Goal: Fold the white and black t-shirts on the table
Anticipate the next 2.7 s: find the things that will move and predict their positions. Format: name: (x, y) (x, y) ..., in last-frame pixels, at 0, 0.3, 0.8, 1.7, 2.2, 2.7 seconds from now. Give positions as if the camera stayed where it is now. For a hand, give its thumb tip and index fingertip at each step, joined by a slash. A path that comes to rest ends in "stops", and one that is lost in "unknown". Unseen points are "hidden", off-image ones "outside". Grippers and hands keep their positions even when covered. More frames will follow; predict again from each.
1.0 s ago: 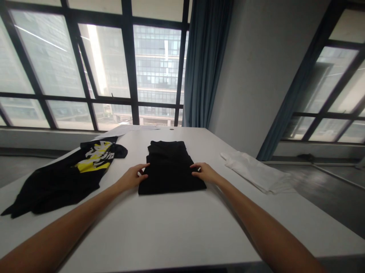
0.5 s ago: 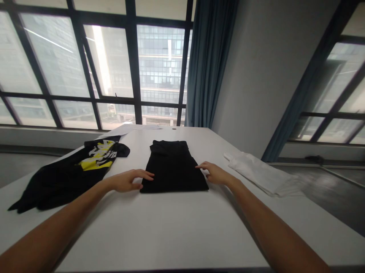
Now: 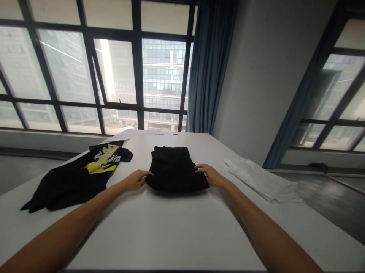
plain black t-shirt: (175, 171) (176, 181) (176, 174) (175, 172) (176, 168) (177, 163)
left hand: (148, 179)/(156, 180) (151, 172)/(150, 178) (164, 180)/(168, 171) (171, 171)/(170, 164) (167, 168)/(164, 162) (170, 190)/(173, 176)
right hand: (200, 177)/(193, 175) (205, 175)/(202, 177) (182, 173)/(182, 166) (175, 169)/(178, 162) (176, 168)/(180, 162) (179, 168)/(183, 159)

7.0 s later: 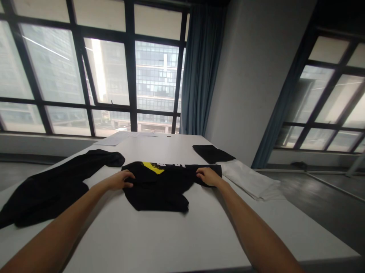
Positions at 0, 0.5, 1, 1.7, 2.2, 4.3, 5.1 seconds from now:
black t-shirt with yellow and white print: (165, 184) (172, 193) (168, 180) (167, 176) (169, 176) (165, 179) (164, 176)
left hand: (133, 185)/(134, 179) (132, 169)/(126, 173) unknown
right hand: (198, 175)/(196, 176) (200, 183)/(200, 184) (196, 147)/(196, 146) (191, 182)/(195, 174) (201, 174)/(201, 171) (212, 173)/(213, 173) (216, 178)/(218, 180)

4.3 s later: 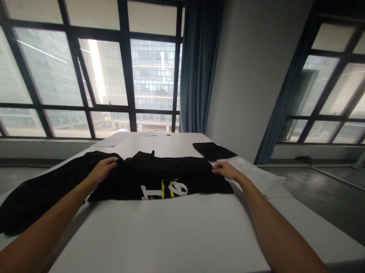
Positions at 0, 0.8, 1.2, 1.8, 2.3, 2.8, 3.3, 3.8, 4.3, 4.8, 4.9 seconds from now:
black t-shirt with yellow and white print: (164, 178) (162, 176) (162, 177) (164, 181) (165, 182) (167, 185) (170, 192) (166, 184) (166, 187) stops
right hand: (213, 170)/(213, 170) (216, 175)/(219, 177) (221, 172)/(221, 171) (216, 177)/(215, 170) (204, 175)/(202, 170) (204, 180)/(206, 177) (203, 167)/(199, 159) (208, 163)/(207, 161) (216, 171)/(211, 169) (219, 172)/(212, 170) (220, 172)/(214, 171)

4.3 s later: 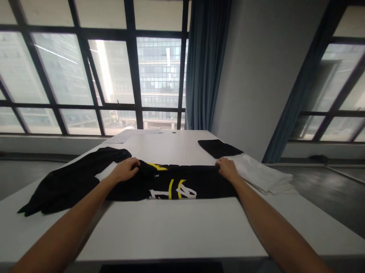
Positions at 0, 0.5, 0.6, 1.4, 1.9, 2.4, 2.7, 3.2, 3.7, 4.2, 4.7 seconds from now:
black t-shirt with yellow and white print: (173, 182) (174, 183) (173, 183) (171, 179) (169, 177) (169, 177) (170, 177) (169, 179) (170, 180) (183, 182) (178, 179)
left hand: (137, 168)/(140, 168) (139, 165)/(134, 173) (138, 165)/(132, 175) (140, 170)/(138, 164) (125, 178)/(119, 176) (120, 180)/(117, 178) (113, 181)/(118, 173) unknown
right hand: (222, 168)/(216, 166) (224, 169)/(218, 167) (225, 170)/(219, 168) (211, 167)/(210, 165) (225, 178)/(227, 173) (228, 175)/(225, 171) (233, 177)/(229, 173) (234, 183)/(231, 175) (208, 173)/(205, 171) (214, 170)/(213, 167) (217, 177)/(213, 177)

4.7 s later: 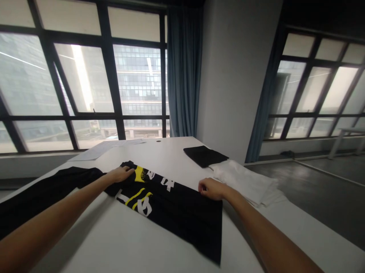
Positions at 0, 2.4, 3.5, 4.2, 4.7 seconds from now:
black t-shirt with yellow and white print: (160, 202) hidden (142, 194) (141, 204) (140, 208)
right hand: (204, 194)/(200, 194) (181, 204)/(178, 205) (180, 212)/(172, 200) (174, 207)/(170, 208) (180, 225)/(171, 227)

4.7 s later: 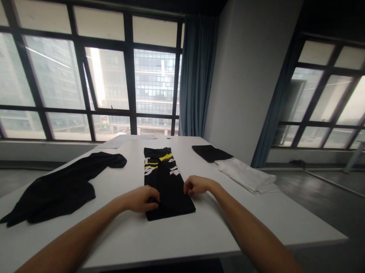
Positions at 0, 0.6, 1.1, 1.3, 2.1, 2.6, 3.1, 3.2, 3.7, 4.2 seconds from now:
left hand: (156, 208)/(158, 209) (162, 215)/(167, 203) (159, 185)/(156, 189) (161, 180)/(161, 183) (170, 208)/(170, 210) (142, 204)/(153, 196) (150, 199)/(151, 201) (149, 206)/(150, 206) (150, 181)/(148, 174) (143, 192)/(150, 188)
right hand: (192, 196)/(185, 197) (174, 217)/(166, 198) (171, 193)/(170, 187) (165, 202)/(161, 182) (183, 196)/(176, 194) (194, 190)/(181, 184) (188, 193)/(183, 193) (190, 197)/(186, 197) (182, 180)/(180, 173) (189, 188)/(178, 184)

